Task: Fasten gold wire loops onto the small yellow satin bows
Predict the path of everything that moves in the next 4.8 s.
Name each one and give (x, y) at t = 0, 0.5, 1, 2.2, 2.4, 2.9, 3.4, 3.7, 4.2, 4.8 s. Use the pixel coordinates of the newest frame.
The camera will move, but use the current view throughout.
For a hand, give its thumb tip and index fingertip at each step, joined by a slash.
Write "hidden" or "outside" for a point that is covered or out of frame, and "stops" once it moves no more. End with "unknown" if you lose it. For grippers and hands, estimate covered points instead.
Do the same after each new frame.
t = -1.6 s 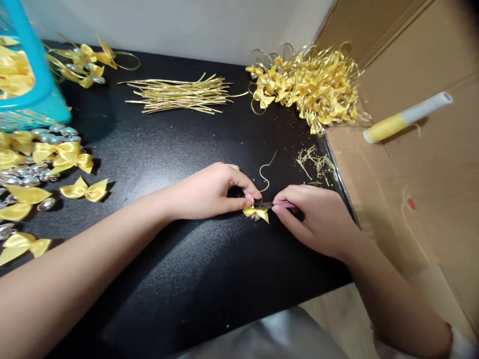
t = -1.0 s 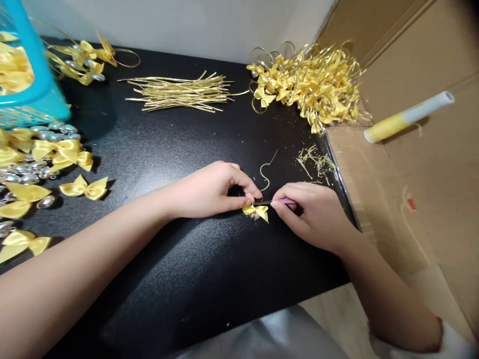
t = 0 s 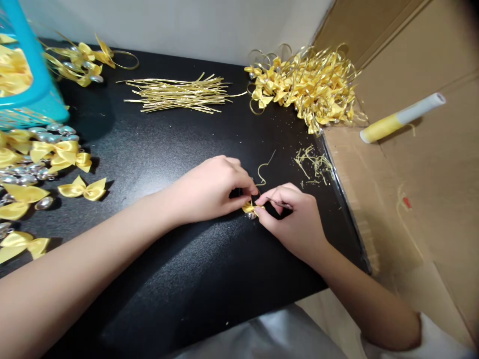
pink thread snips: (280, 202) (278, 194) (279, 189) (280, 192) (287, 195) (279, 196) (279, 198) (277, 197) (280, 194) (283, 196)
left hand: (250, 198)/(254, 202) (256, 198)/(248, 201) (256, 194)/(248, 198) (256, 192)/(248, 195) (255, 192)/(253, 195) (252, 193)/(229, 209) (251, 189)/(253, 191) (252, 189)/(248, 191) (251, 188)/(249, 190) (247, 196)/(246, 199)
right hand: (262, 207)/(279, 220) (261, 203)/(279, 212) (261, 202)/(277, 207) (279, 198)/(293, 209) (276, 203)/(289, 205) (264, 199)/(275, 210) (272, 198)/(288, 207) (267, 196)/(283, 204) (262, 193)/(286, 205) (266, 197)/(289, 207)

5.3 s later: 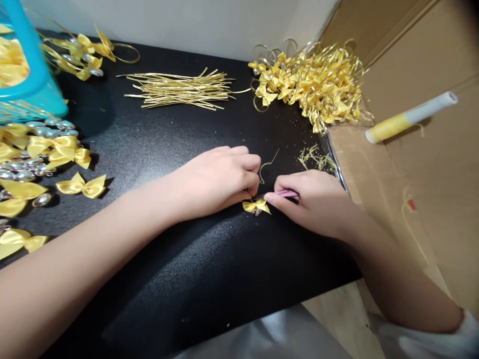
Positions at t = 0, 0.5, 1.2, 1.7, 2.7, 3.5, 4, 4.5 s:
yellow satin bow with gold wire loop and silver bead: (256, 205) (255, 202) (256, 201) (254, 201) (254, 170) (250, 179) stops
pink thread snips: (283, 193) (282, 188) (284, 188) (282, 186) (348, 156) (275, 180) (274, 175) (294, 173)
left hand: (254, 193)/(247, 197) (253, 189)/(250, 195) (248, 191)/(249, 195) (250, 188)/(250, 193) (256, 169)/(251, 175) (254, 170)/(249, 176) (254, 169)/(246, 176) (251, 161)/(250, 165)
right hand: (265, 195)/(287, 204) (264, 190)/(290, 200) (264, 191)/(288, 200) (264, 190)/(286, 199) (340, 160)/(336, 163) (270, 184)/(274, 185) (267, 177)/(268, 179) (293, 172)/(292, 176)

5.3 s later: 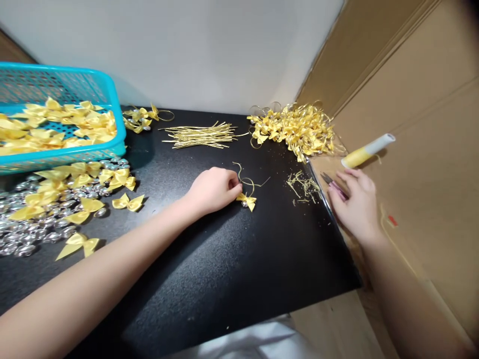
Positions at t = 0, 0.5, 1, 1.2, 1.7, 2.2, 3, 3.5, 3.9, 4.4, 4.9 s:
yellow satin bow with gold wire loop and silver bead: (246, 200) (241, 211) (243, 209) (244, 209) (243, 209) (243, 204) (244, 206) (242, 209) (241, 207) stops
left hand: (242, 186)/(234, 194) (237, 200)/(233, 209) (237, 214)/(240, 216) (237, 212)/(237, 214) (242, 213)/(234, 222) (240, 207)/(233, 224) (242, 210)/(231, 228) (245, 212)/(233, 229) (242, 210)/(230, 231) (240, 209)/(237, 229) (242, 206)/(242, 225)
right hand: (327, 186)/(328, 178) (247, 207)/(259, 220) (249, 210)/(250, 222) (251, 207)/(252, 221) (250, 209)/(253, 222) (254, 205)/(255, 216) (254, 207)/(257, 220) (250, 211)/(252, 224) (249, 211)/(254, 222) (335, 190)/(346, 187) (331, 186)/(332, 187)

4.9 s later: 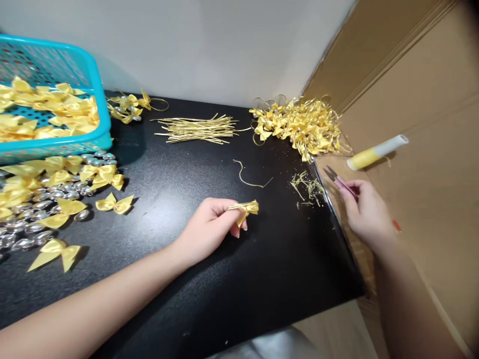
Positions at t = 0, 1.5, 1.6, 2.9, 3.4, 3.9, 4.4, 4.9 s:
pink thread snips: (341, 182) (278, 216) (278, 216) (330, 196) (345, 197) (347, 201) stops
left hand: (244, 211)/(243, 232) (246, 215)/(245, 234) (246, 216)/(245, 234) (246, 215)/(241, 235) (248, 219)/(235, 237) (248, 221)/(235, 241) (243, 218)/(232, 239) (241, 213)/(235, 236)
right hand: (338, 189)/(337, 190) (271, 215)/(275, 226) (271, 216)/(276, 226) (329, 200)/(321, 200) (338, 198)/(342, 193) (256, 220)/(259, 230) stops

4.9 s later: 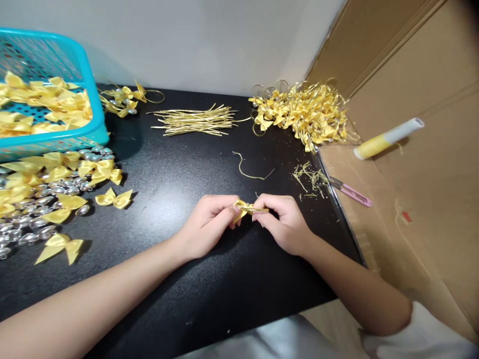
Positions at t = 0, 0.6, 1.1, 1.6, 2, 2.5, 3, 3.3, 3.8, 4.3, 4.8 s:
yellow satin bow with gold wire loop and silver bead: (243, 208) (286, 190) (331, 133) (279, 86) (238, 166) (226, 176) (239, 197) (233, 193) (231, 190) (234, 191) (235, 191)
left hand: (240, 207)/(235, 229) (240, 200)/(232, 229) (243, 204)/(232, 228) (244, 205)/(233, 229) (234, 188)/(227, 174) (229, 182)/(234, 190) (231, 186)/(223, 211) (225, 183)/(219, 209) (220, 185)/(219, 210) (223, 186)/(218, 209) (226, 186)/(222, 209)
right hand: (254, 211)/(259, 226) (301, 176)/(297, 186) (302, 141)/(301, 146) (283, 82)/(286, 89) (243, 145)/(263, 167) (232, 192)/(237, 198) (239, 192)/(248, 208) (240, 187)/(245, 206) (242, 187)/(246, 205) (243, 183)/(248, 202) (237, 186)/(241, 204)

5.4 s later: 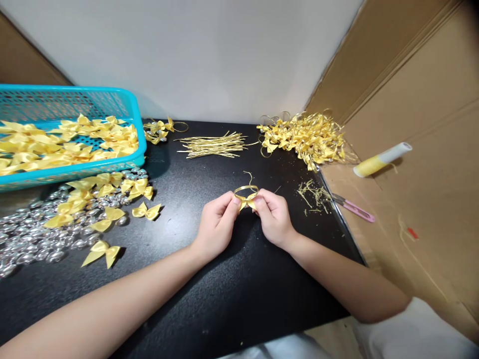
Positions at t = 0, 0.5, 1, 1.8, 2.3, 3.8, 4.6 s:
yellow satin bow with gold wire loop and silver bead: (247, 201) (246, 212) (244, 209) (249, 209) (252, 209) (289, 163) (287, 164)
curved piece of gold wire: (252, 186) (252, 186) (252, 186) (252, 186) (252, 186) (252, 186) (244, 181)
left hand: (239, 197)/(234, 217) (241, 203)/(235, 223) (239, 198)/(233, 218) (240, 200)/(233, 220) (247, 207)/(241, 226) (166, 356)/outside (235, 193)/(235, 197)
right hand: (253, 197)/(255, 213) (248, 203)/(258, 220) (248, 202)/(261, 218) (254, 199)/(262, 217) (252, 207)/(263, 221) (286, 171)/(283, 172) (247, 184)/(247, 189)

